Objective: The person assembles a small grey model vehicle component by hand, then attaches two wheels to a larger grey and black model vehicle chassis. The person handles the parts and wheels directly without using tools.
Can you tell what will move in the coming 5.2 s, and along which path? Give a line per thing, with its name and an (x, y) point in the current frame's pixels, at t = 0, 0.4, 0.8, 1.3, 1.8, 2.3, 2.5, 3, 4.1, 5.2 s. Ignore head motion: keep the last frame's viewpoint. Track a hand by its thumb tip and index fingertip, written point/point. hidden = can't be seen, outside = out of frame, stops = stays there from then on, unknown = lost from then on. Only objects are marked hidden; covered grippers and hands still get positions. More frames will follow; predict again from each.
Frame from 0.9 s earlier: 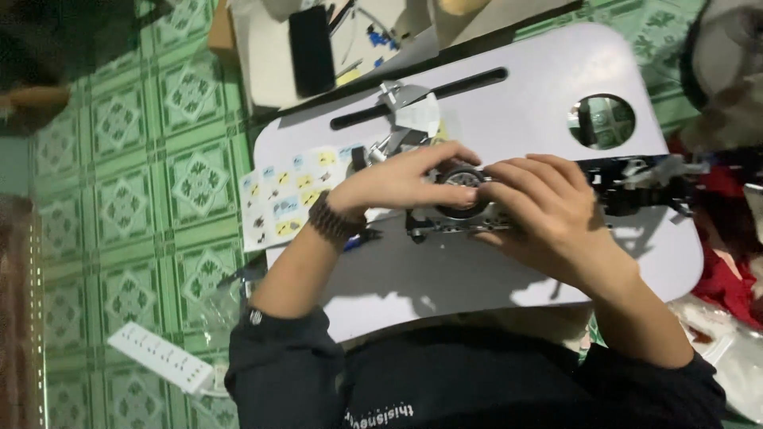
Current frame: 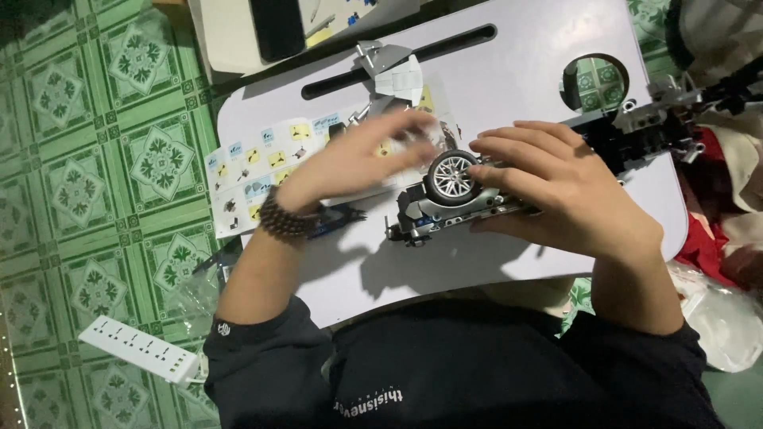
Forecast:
grey and black model car chassis: (560, 167) (537, 174) (584, 169) (600, 162) (625, 160) (576, 160) (572, 163) (599, 166) (586, 150) (562, 145)
black wheel with silver rim: (339, 131) (339, 148) (384, 114) (704, 156) (631, 156) (664, 111) (605, 130) (607, 140) outside outside
black wheel with silver rim: (453, 178) (448, 183) (451, 179) (458, 174) (466, 169) (428, 178) (429, 179) (442, 192) (426, 180) (410, 177)
left hand: (428, 148)/(434, 118) (353, 160)/(338, 121) (382, 141)/(363, 90) (621, 193)/(693, 113) (579, 184)/(622, 114) (620, 129)/(624, 77) (573, 147)/(577, 94) (566, 162)/(584, 98) (746, 38)/(730, 40) (717, 99)/(738, 64)
right hand: (473, 226)/(471, 172) (503, 242)/(508, 199) (759, 170)/(762, 159) (698, 138)/(723, 75) (726, 154)/outside (654, 131)/(646, 107) (658, 138)/(666, 130) (676, 179)/(695, 162) (645, 164)/(710, 142) (621, 153)/(676, 131)

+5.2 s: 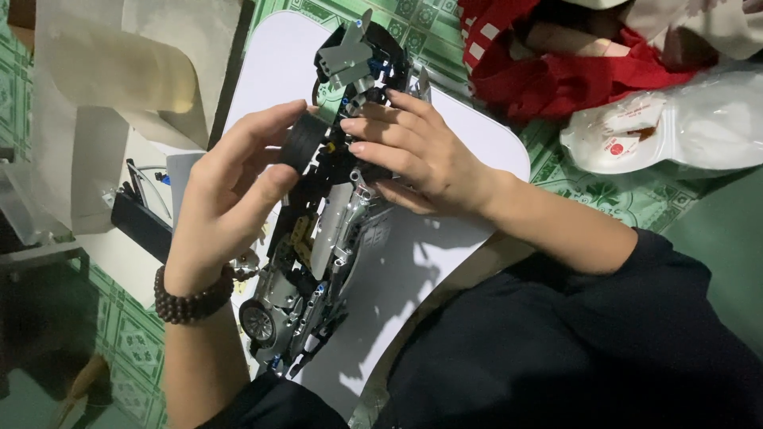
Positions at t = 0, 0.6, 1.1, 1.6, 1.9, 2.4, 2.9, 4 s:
black wheel with silver rim: (303, 142) (317, 141) (316, 142) (312, 152) stops
left hand: (295, 169)/(301, 109) (310, 163)/(314, 105) (314, 167)/(309, 105) (342, 180)/(322, 118) (326, 165)/(327, 124) (333, 146)/(311, 117) (312, 170)/(339, 118) (311, 150)/(316, 108)
right hand: (367, 175)/(358, 150) (370, 175)/(356, 150) (367, 177)/(356, 150) (362, 177)/(352, 148) (362, 180)/(350, 146) (371, 192)/(353, 142) (370, 197)/(364, 141) (366, 199)/(360, 136)

